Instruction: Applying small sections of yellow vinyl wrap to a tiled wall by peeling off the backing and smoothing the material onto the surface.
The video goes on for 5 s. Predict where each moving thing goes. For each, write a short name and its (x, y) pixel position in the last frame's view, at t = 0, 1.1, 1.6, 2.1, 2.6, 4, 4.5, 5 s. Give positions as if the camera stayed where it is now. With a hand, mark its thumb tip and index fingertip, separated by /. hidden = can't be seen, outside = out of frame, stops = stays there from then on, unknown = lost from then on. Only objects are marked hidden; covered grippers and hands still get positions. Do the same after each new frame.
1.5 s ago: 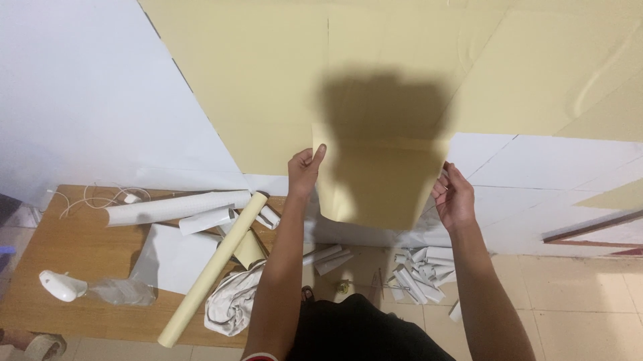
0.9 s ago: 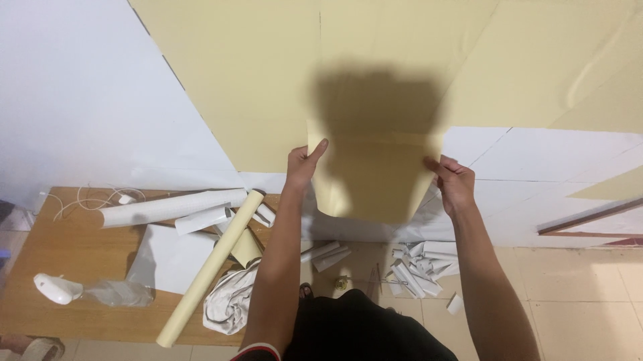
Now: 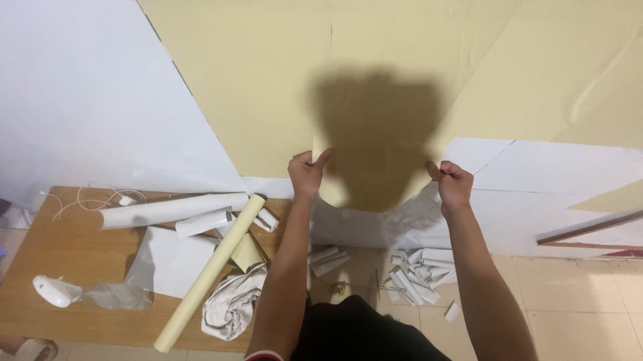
yellow vinyl wrap sheet: (377, 167) (371, 164) (366, 164) (374, 160) (373, 160) (371, 179) stops
left hand: (328, 151)/(322, 168) (322, 149)/(312, 169) (324, 146)/(310, 167) (324, 149)/(318, 167) (324, 150)/(323, 164) (304, 153)/(312, 170) (317, 176)/(323, 172) (316, 165)/(319, 164)
right hand: (428, 164)/(432, 169) (375, 148)/(375, 147) (358, 138)/(357, 138) (412, 145)/(408, 143) (409, 146)/(409, 143) (421, 188)/(423, 173) stops

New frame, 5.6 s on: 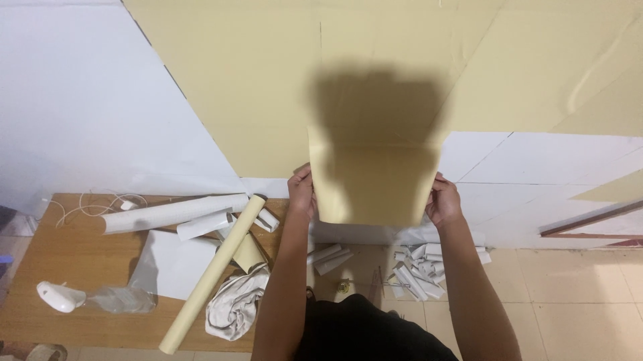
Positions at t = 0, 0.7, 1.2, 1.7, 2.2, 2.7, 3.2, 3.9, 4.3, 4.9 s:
left hand: (315, 169)/(318, 169) (314, 171)/(316, 171) (315, 173)/(316, 172) (314, 175)/(316, 175) (322, 159)/(317, 168) (322, 158)/(316, 166) (319, 158)/(317, 168) (320, 156)/(316, 161) (324, 155)/(320, 157) (307, 157)/(311, 158)
right hand: (425, 182)/(425, 176) (424, 185)/(423, 180) (425, 184)/(423, 180) (425, 186)/(425, 183) (427, 186)/(425, 184) (428, 185)/(429, 186) (442, 169)/(433, 178) (429, 166)/(433, 162) (428, 164)/(436, 152) (439, 164)/(440, 154)

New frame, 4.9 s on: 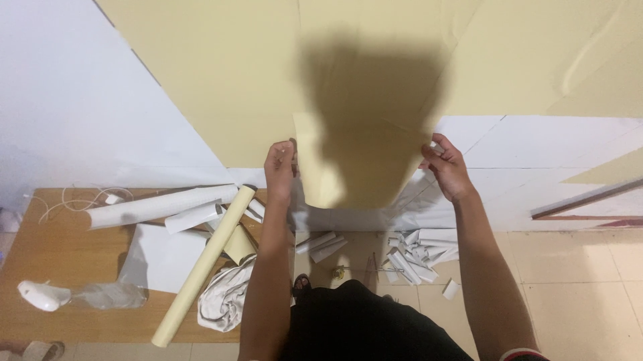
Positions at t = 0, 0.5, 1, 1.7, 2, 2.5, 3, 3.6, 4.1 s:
left hand: (290, 145)/(294, 146) (302, 145)/(299, 146) (306, 146)/(304, 151) (303, 146)/(302, 155) (304, 146)/(302, 156) (304, 145)/(301, 156) (305, 144)/(303, 156) (305, 145)/(302, 158) (305, 141)/(293, 162)
right hand: (424, 149)/(426, 139) (424, 146)/(424, 145) (419, 150)/(420, 147) (420, 150)/(423, 154) (419, 146)/(434, 144) (419, 147)/(417, 138) (409, 144)/(412, 140) (414, 130)/(429, 140) (421, 127)/(438, 145)

